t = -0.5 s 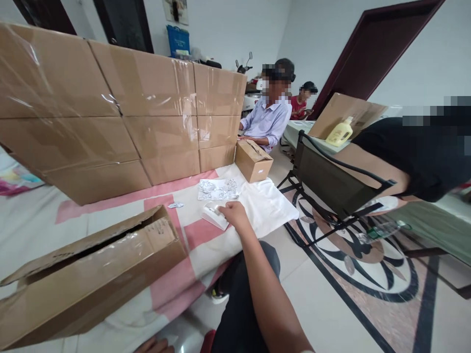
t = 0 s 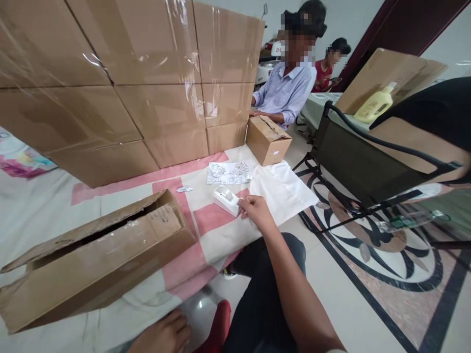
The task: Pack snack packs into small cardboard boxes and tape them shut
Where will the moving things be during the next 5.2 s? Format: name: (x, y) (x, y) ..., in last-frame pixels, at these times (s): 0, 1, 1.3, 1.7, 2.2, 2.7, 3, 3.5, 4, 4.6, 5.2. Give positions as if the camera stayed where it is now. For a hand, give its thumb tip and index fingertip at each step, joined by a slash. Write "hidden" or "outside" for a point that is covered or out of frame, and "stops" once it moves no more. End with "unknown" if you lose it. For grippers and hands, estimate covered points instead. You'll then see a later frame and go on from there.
small taped cardboard box: (99, 255) (99, 255) (99, 255) (99, 255) (99, 255) (99, 255) (99, 255) (108, 257) (115, 254) (125, 246) (120, 253)
strip of clear tape: hidden (241, 210) (242, 211) (240, 213) (215, 230) outside outside (8, 269) (23, 275) (58, 259) (68, 255)
left hand: (180, 338)/(184, 347) (186, 332)/(185, 343) (188, 339)/(186, 346) (189, 345)/(186, 346) outside outside outside/(36, 330) outside/(10, 277) (4, 289)/(20, 278) (61, 270)/(61, 232) (59, 250)/(70, 233)
right hand: (239, 200)/(250, 208) (242, 207)/(251, 214) (242, 208)/(252, 214) (242, 209)/(252, 215) (214, 229)/(235, 242) outside outside (87, 259)/(89, 228) (86, 259)/(97, 225) (90, 259)/(98, 226) (133, 217)/(127, 214)

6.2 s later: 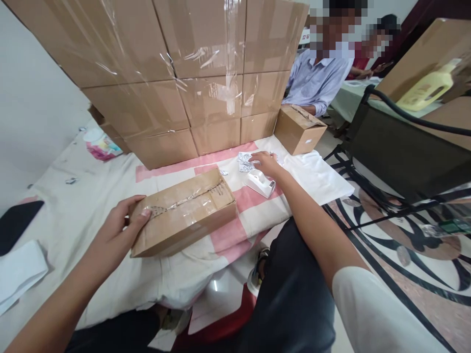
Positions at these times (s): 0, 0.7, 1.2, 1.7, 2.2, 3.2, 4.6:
small taped cardboard box: (184, 212) (184, 213) (176, 218) (182, 215) (189, 211) stops
small white label sticker: hidden hidden hidden hidden hidden (265, 156) (274, 151)
left hand: (150, 208)/(147, 199) (149, 207)/(144, 199) (145, 209)/(141, 201) (150, 208)/(142, 199) (137, 203)/(138, 188) (259, 154)/(262, 153) (255, 155)/(254, 154)
right hand: (256, 165)/(249, 163) (246, 157)/(239, 153) (251, 156)/(247, 156) (257, 149)/(254, 149) (265, 152)/(264, 152) (268, 154)/(266, 156) (276, 150)/(275, 151)

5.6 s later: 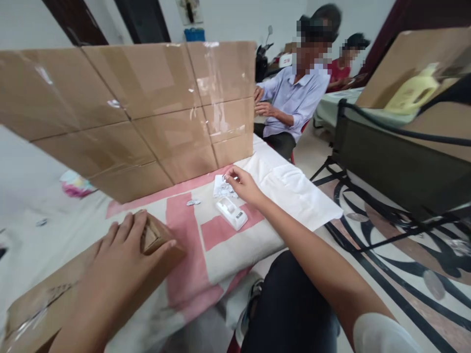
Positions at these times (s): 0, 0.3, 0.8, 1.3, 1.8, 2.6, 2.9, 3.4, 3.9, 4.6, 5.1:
small taped cardboard box: (92, 289) (70, 303) (51, 303) (46, 305) (82, 287) (120, 262) (124, 261) (127, 259) (127, 259) (124, 261) (128, 255)
small white label sticker: (224, 177) (170, 249) hidden hidden hidden hidden hidden hidden hidden hidden hidden
left hand: (168, 243)/(154, 216) (136, 296)/(122, 240) (131, 307)/(125, 250) (132, 299)/(113, 267) (121, 306)/(97, 281) (134, 297)/(103, 275) (133, 298)/(110, 271) (136, 297)/(116, 271) (135, 298)/(105, 271) (138, 301)/(108, 272) (154, 288)/(132, 266)
right hand: (224, 177)/(226, 180) (169, 248)/(175, 246) (143, 280)/(159, 250) (141, 294)/(154, 265) (147, 298)/(160, 271) (153, 297)/(165, 264) (162, 287)/(166, 269) (154, 300)/(169, 263) (161, 289)/(173, 266) (149, 308)/(167, 253) (114, 347)/(158, 250)

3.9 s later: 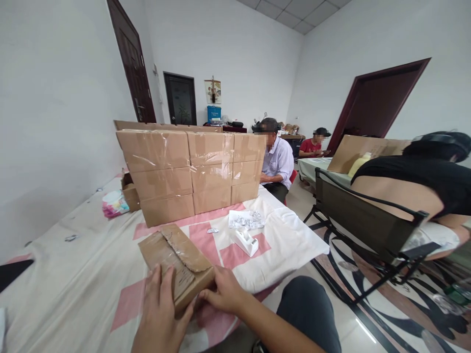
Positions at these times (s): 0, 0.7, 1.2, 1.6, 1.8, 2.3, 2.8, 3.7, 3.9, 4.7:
small taped cardboard box: (177, 265) (173, 266) (172, 264) (181, 256) (184, 257) (199, 240) (300, 223) (279, 197) stops
left hand: (188, 293)/(172, 267) (189, 297)/(172, 268) (184, 301)/(175, 274) (194, 293)/(180, 268) (198, 296)/(182, 272) (217, 311)/(220, 284) (227, 319)/(239, 297) (228, 318)/(241, 300) (225, 320)/(241, 300) (142, 312)/(152, 296)
right hand: (196, 297)/(203, 280) (193, 308)/(204, 265) (175, 330)/(205, 256) (188, 307)/(212, 252) (193, 309)/(221, 244) (227, 274)/(252, 230) (302, 229)/(332, 226) (286, 236)/(296, 226) (281, 229)/(290, 218) unknown

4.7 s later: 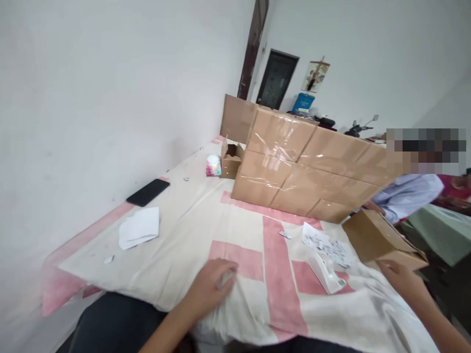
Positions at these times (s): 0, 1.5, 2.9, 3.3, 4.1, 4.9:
small cardboard box with ragged flaps: (232, 161) (227, 152) (218, 151) (204, 158) (266, 222) (285, 250)
pink and white snack pack: (213, 166) (213, 166) (207, 167) (193, 189) (249, 268) (268, 295)
left hand: (232, 279)/(238, 269) (206, 186)/(206, 184) (202, 183)/(203, 181) (168, 180)/(175, 179) (215, 194)/(209, 201) (265, 329)/(277, 287)

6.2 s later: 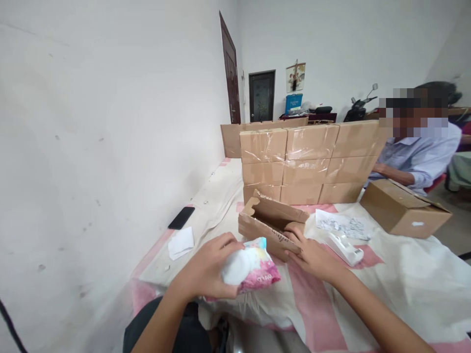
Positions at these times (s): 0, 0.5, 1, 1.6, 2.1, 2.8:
small cardboard box with ragged flaps: (272, 227) (251, 247) (257, 268) (261, 259) (260, 250) (264, 243)
pink and white snack pack: (250, 267) (235, 219) (258, 244) (256, 242) (262, 243) (260, 248)
left hand: (234, 286)/(246, 255) (230, 225)/(237, 201) (244, 256)/(260, 231) (247, 251)/(260, 227) (253, 248)/(265, 232) (256, 254)/(257, 243)
right hand: (289, 249)/(283, 237) (273, 271)/(264, 248) (284, 269)/(273, 244) (284, 270)/(290, 250) (285, 268)/(295, 250) (287, 271)/(292, 254)

